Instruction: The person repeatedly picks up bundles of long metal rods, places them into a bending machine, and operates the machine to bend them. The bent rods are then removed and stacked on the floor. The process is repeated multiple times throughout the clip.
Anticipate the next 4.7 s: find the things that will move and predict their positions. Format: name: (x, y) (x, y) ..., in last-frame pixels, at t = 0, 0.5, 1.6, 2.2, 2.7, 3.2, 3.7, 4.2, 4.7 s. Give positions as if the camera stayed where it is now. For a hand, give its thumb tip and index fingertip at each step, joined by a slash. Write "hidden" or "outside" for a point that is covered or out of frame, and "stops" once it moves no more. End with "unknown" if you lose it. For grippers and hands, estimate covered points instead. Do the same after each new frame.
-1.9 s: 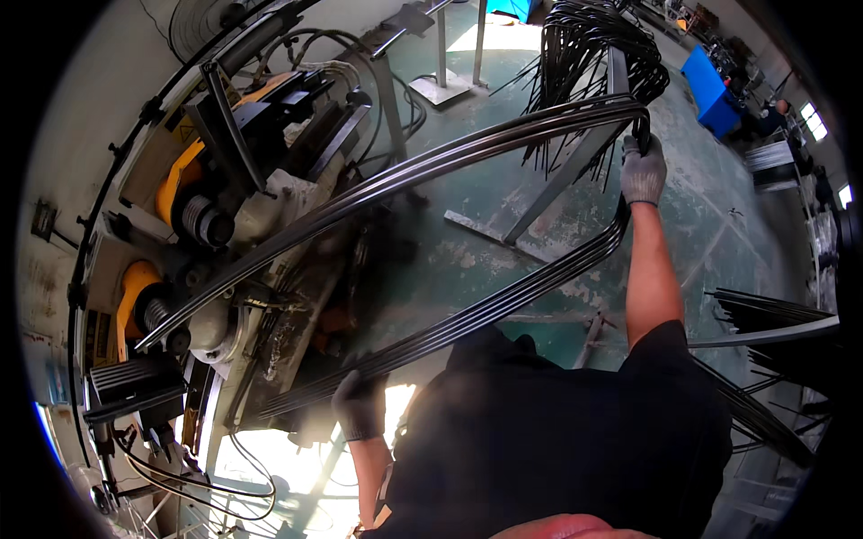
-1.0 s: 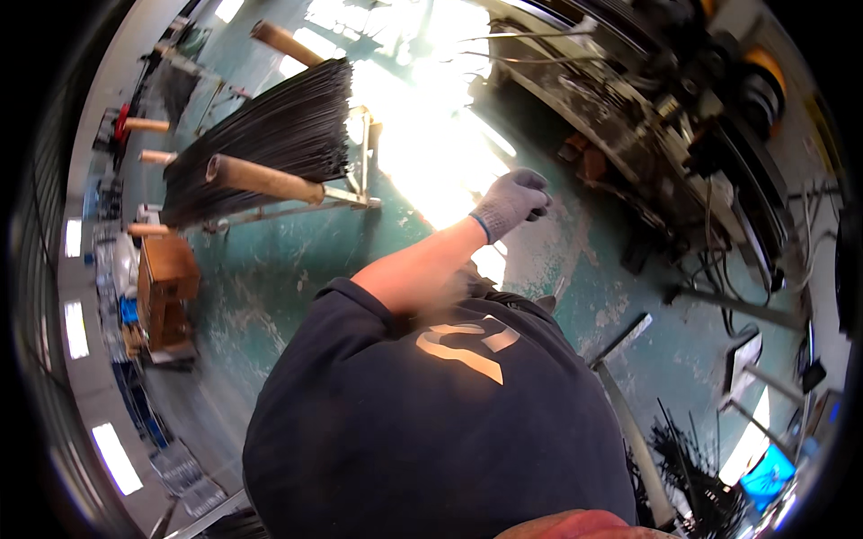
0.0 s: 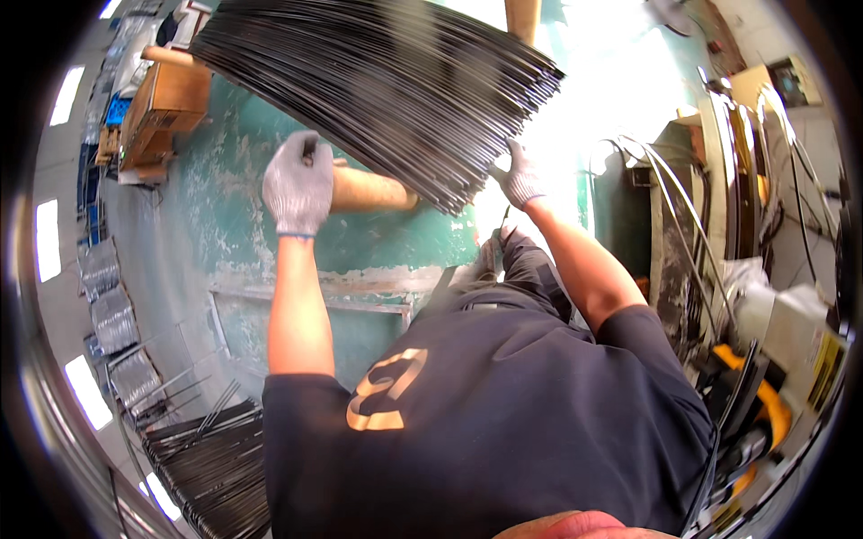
bundle of black metal rods: hidden hidden (333, 71) (358, 84) (420, 148) (643, 316) (712, 391) (733, 409) (723, 433)
left hand: (320, 148)/(315, 139) (314, 163)/(309, 154) (387, 169)/(387, 158) (420, 138)/(430, 141) (467, 169)/(471, 170) (681, 217)/(687, 210) (782, 206)/(790, 211) (777, 216)/(777, 223) (776, 270)/(776, 274)
right hand: (494, 169)/(512, 141) (458, 138)/(475, 133) (447, 117)/(460, 129) (533, 208)/(550, 216) (603, 368)/(609, 373) (633, 443)/(640, 432) (663, 470)/(665, 462) (702, 469)/(706, 466) (712, 461)/(713, 453)

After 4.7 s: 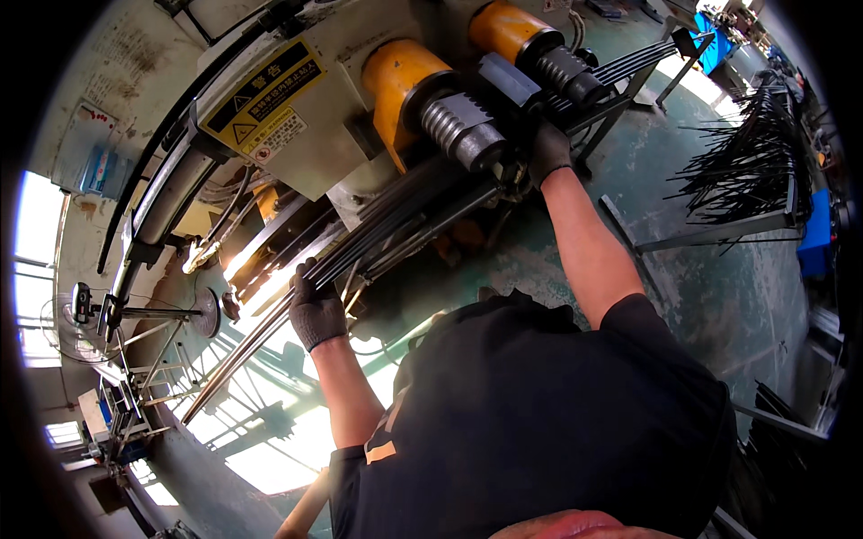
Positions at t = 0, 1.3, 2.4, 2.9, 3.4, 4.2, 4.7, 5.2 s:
bundle of black metal rods: (492, 151) (505, 150) (438, 181) (283, 292) (334, 238) (482, 153) (482, 153) (520, 129)
left hand: (295, 276)/(298, 269) (255, 295)/(255, 282) (279, 282)/(285, 264) (187, 386)/(197, 372) (180, 382)/(193, 370) (352, 321)/(358, 313) (314, 308)/(328, 300) (266, 304)/(268, 283)
right hand: (534, 108)/(526, 109) (526, 111)/(520, 121) (539, 211)/(537, 216) (556, 307)/(558, 317) (537, 308)/(545, 308) (524, 226)/(525, 218) (543, 248)/(547, 241) (546, 117)/(538, 112)

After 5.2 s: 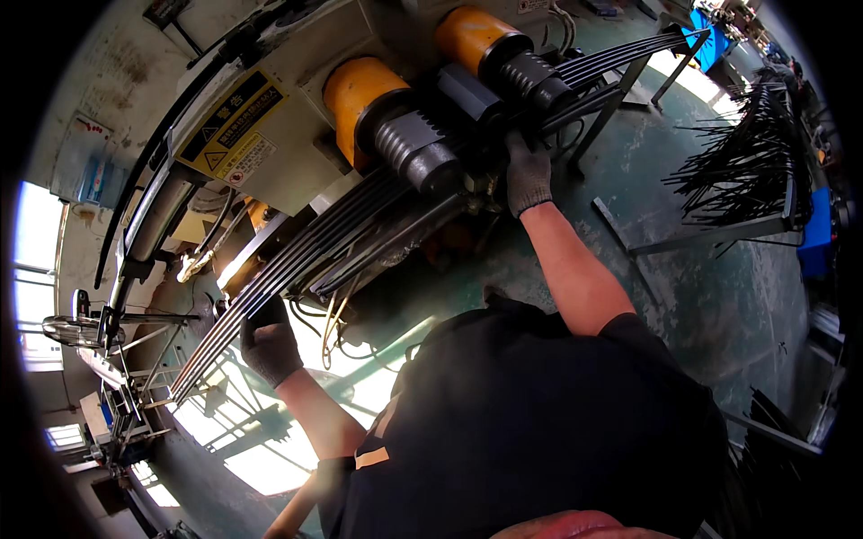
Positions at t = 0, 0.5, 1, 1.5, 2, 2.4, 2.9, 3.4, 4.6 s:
left hand: (245, 324)/(247, 303) (137, 305)/(139, 289) (142, 89)/(139, 77) outside outside outside unknown
right hand: (508, 126)/(503, 120) (505, 96)/(493, 99) (492, 98)/(488, 95) (486, 107)/(487, 100) (492, 99)/(488, 104) (491, 98)/(488, 103) (488, 99)/(485, 102) (495, 121)/(486, 125) (473, 137)/(466, 127)

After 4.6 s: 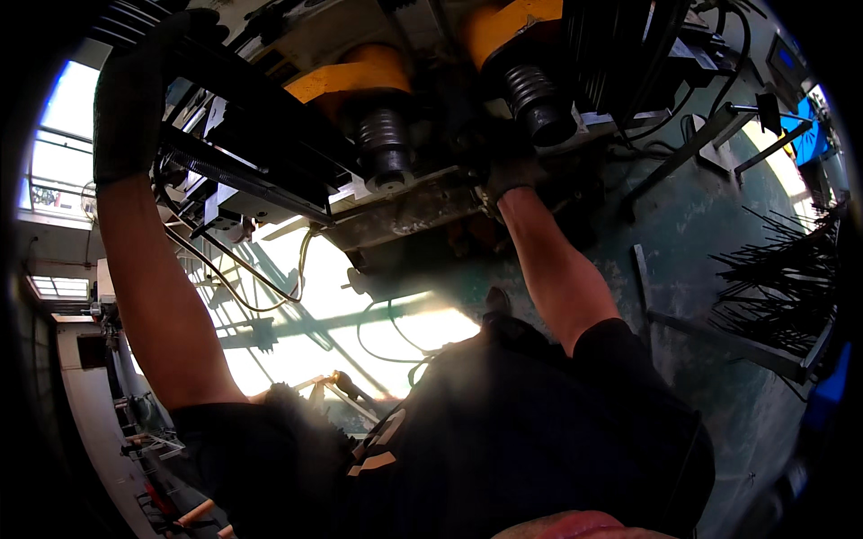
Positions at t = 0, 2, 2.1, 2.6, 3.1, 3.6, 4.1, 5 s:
left hand: (166, 46)/(188, 17) (408, 465)/(400, 456) (382, 476)/(375, 469) (293, 511)/(292, 516) (299, 522)/(293, 521) stops
right hand: (496, 142)/(494, 130) (590, 368)/(593, 354) (571, 369)/(573, 354) (389, 389)/(384, 374) (320, 441)/(303, 428) (324, 450)/(321, 435) (325, 447)/(323, 435) (302, 463)/(310, 454)

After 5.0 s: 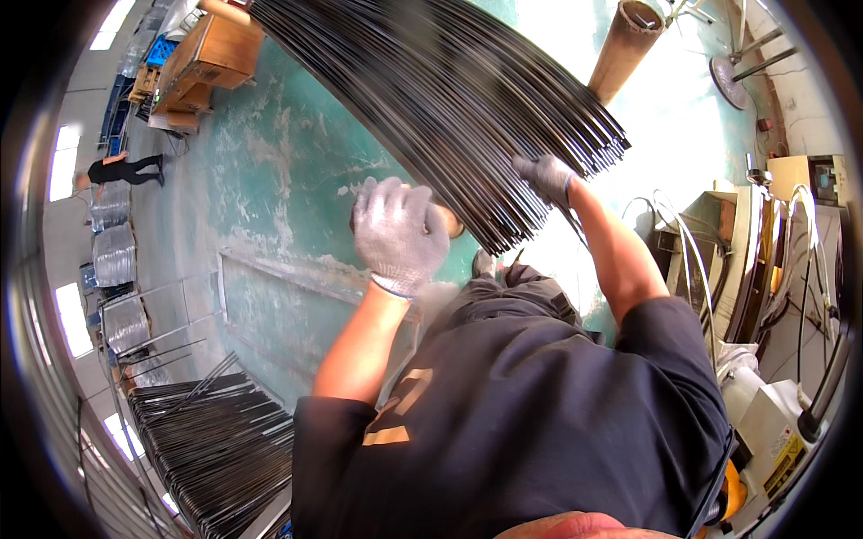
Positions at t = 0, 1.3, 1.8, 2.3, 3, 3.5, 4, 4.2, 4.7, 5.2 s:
bundle of black metal rods: (425, 81) (624, 422) (669, 477) (696, 474) (687, 491) (680, 501) (682, 495) (676, 487) (683, 488) (703, 483)
left hand: (425, 206)/(426, 192) (665, 361)/(673, 355) (765, 380)/(774, 378) (790, 327)/(792, 335) (773, 335)/(768, 344) (772, 362)/(769, 372) (763, 381)/(760, 387) (776, 353)/(774, 361) (760, 385)/(757, 388) (792, 298)/(790, 308)
right hand: (514, 161)/(528, 185) (598, 491)/(608, 483) (615, 521)/(619, 516) (645, 520)/(647, 518) (663, 522)/(669, 515) (662, 521)/(668, 510) (638, 516)/(646, 510) (619, 501)/(626, 494) (617, 484)/(617, 476) (607, 459)/(603, 453)

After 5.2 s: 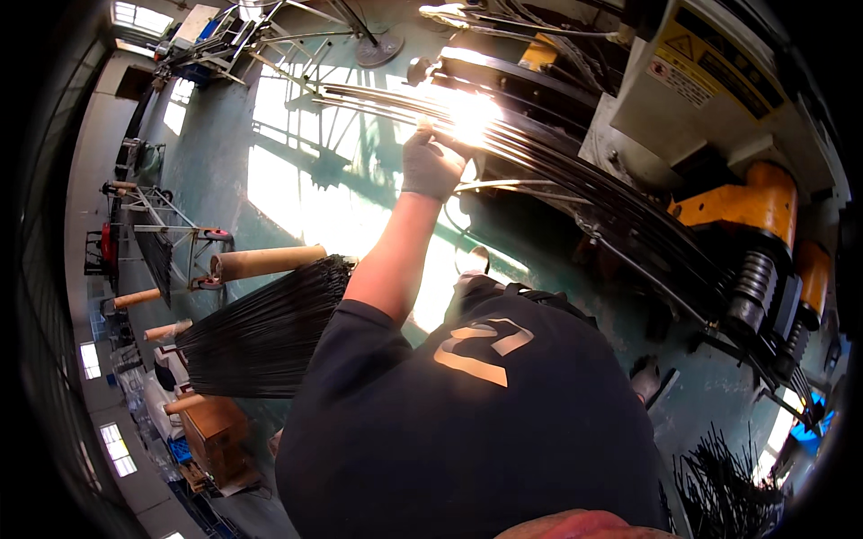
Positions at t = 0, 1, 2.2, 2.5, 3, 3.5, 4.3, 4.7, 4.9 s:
bundle of black metal rods: (708, 269) (654, 225) (741, 306) (741, 306) (741, 306) (741, 306) (768, 338) (766, 334) (762, 325)
left hand: (427, 115)/(452, 107) (304, 76)/(333, 73) (367, 153)/(387, 156) (498, 222)/(495, 213) (506, 198)/(511, 195) (498, 138)/(507, 131) outside unknown
right hand: (655, 356)/(645, 358) (593, 340)/(585, 349) (603, 329)/(611, 328) (638, 321)/(640, 316) (624, 354)/(616, 358) (728, 349)/(729, 345) (763, 311)/(760, 301) (775, 304)/(776, 296) (768, 295)/(770, 291)

